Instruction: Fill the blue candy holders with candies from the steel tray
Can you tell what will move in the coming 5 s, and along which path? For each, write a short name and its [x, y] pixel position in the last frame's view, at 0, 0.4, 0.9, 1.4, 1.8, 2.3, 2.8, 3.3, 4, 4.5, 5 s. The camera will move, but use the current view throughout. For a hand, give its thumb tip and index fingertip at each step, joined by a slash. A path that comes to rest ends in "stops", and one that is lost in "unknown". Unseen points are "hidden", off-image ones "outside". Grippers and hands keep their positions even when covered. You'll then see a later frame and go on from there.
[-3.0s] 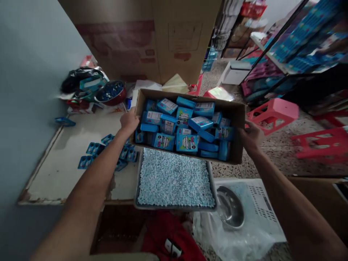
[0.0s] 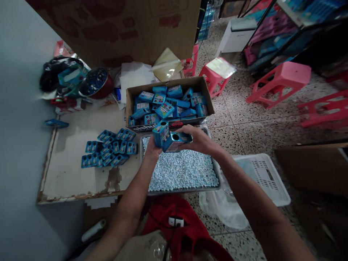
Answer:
pair of blue candy holders: [167, 138] [180, 147] [176, 166] [159, 173] [141, 153] [161, 150] [167, 153] [166, 159] [164, 150] [168, 150] [166, 148]
handful of pale blue candies: hidden hidden hidden hidden hidden hidden [185, 154] [174, 153] hidden hidden [181, 159]
left hand: [160, 129]/[165, 130] [166, 141]/[168, 142] [173, 161]/[170, 158] [161, 177]/[161, 168] [148, 160]/[141, 150] [167, 152]/[163, 148] [170, 162]/[164, 149] [166, 165]/[166, 152] [165, 159]/[161, 146] [174, 155]/[165, 146] [168, 154]/[163, 141]
right hand: [177, 147]/[175, 135] [185, 148]/[189, 146] [175, 165]/[182, 164] [159, 171]/[165, 174] [162, 146]/[161, 150] [172, 144]/[168, 142] [190, 146]/[187, 147] [183, 144]/[176, 149] [181, 154]/[174, 154] [178, 161]/[183, 157] [189, 155]/[185, 152]

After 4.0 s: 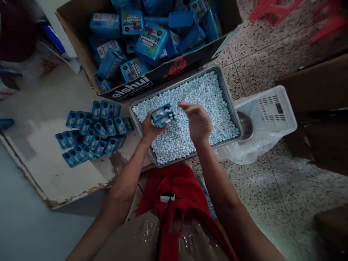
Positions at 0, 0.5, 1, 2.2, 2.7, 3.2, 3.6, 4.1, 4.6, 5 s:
pair of blue candy holders: [163, 116] [167, 115] [167, 111] [168, 122] [164, 120] [153, 121] [150, 123] [158, 119] [162, 122] [152, 130]
handful of pale blue candies: hidden hidden [191, 120] [188, 115] [179, 118] [173, 121] [170, 122] hidden hidden hidden
left hand: [168, 126]/[158, 112] [177, 118]/[162, 111] [171, 119]/[159, 103] [170, 131]/[166, 115] [168, 131]/[159, 114] [159, 129]/[149, 116] [146, 132]/[145, 116] [168, 127]/[158, 112] [166, 131]/[156, 116] [158, 142]/[147, 126]
right hand: [199, 111]/[186, 115] [185, 124]/[190, 117] [200, 111]/[194, 110] [205, 100]/[188, 109] [193, 112]/[185, 114] [177, 113]/[183, 108] [169, 111]/[168, 114] [194, 118]/[172, 120] [186, 131]/[186, 130] [182, 125]/[181, 122]

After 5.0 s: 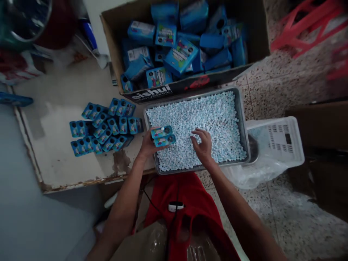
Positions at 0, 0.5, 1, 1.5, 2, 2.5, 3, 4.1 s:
pair of blue candy holders: [163, 136] [123, 151] [88, 163] stops
pair of blue candy holders: hidden [180, 64] [193, 63] [182, 66] [156, 112] [172, 115] [170, 122] [157, 154]

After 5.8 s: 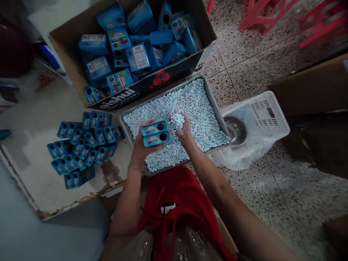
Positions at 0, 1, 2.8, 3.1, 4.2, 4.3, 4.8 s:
pair of blue candy holders: [156, 134] [154, 135] [152, 148] [146, 140] [148, 139] [144, 139] [149, 124]
handful of pale blue candies: [177, 122] [166, 127] [165, 127] [162, 131] [144, 135] [150, 132] [166, 125]
left hand: [163, 146]/[154, 128] [160, 141]/[149, 127] [157, 163]/[154, 136] [150, 150]/[142, 133] [153, 146]/[143, 132] [152, 145]/[143, 131] [154, 137]/[147, 114]
right hand: [179, 113]/[175, 114] [176, 113]/[163, 120] [172, 120]/[163, 124] [170, 118]/[163, 118] [154, 133]/[142, 133] [148, 145]/[133, 144] [164, 108]/[165, 100]

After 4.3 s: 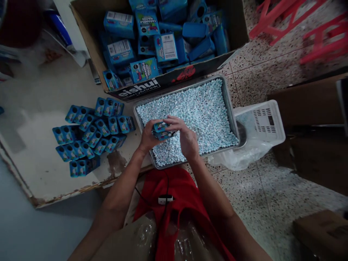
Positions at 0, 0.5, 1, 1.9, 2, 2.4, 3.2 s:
pair of blue candy holders: [163, 130] [167, 117] [186, 133] [171, 123] [172, 129] [168, 125] [162, 128]
handful of pale blue candies: [184, 123] [191, 119] [194, 117] [196, 117] [194, 117] hidden hidden
left hand: [169, 138]/[163, 123] [172, 130]/[165, 106] [187, 143]/[187, 122] [176, 134]/[169, 117] [176, 136]/[170, 120] [172, 132]/[168, 119] [170, 137]/[160, 125]
right hand: [187, 135]/[166, 133] [182, 103]/[183, 94] [206, 110]/[196, 112] [211, 104]/[192, 114] [208, 103]/[192, 113] [195, 112]/[180, 123] [216, 135]/[231, 135]

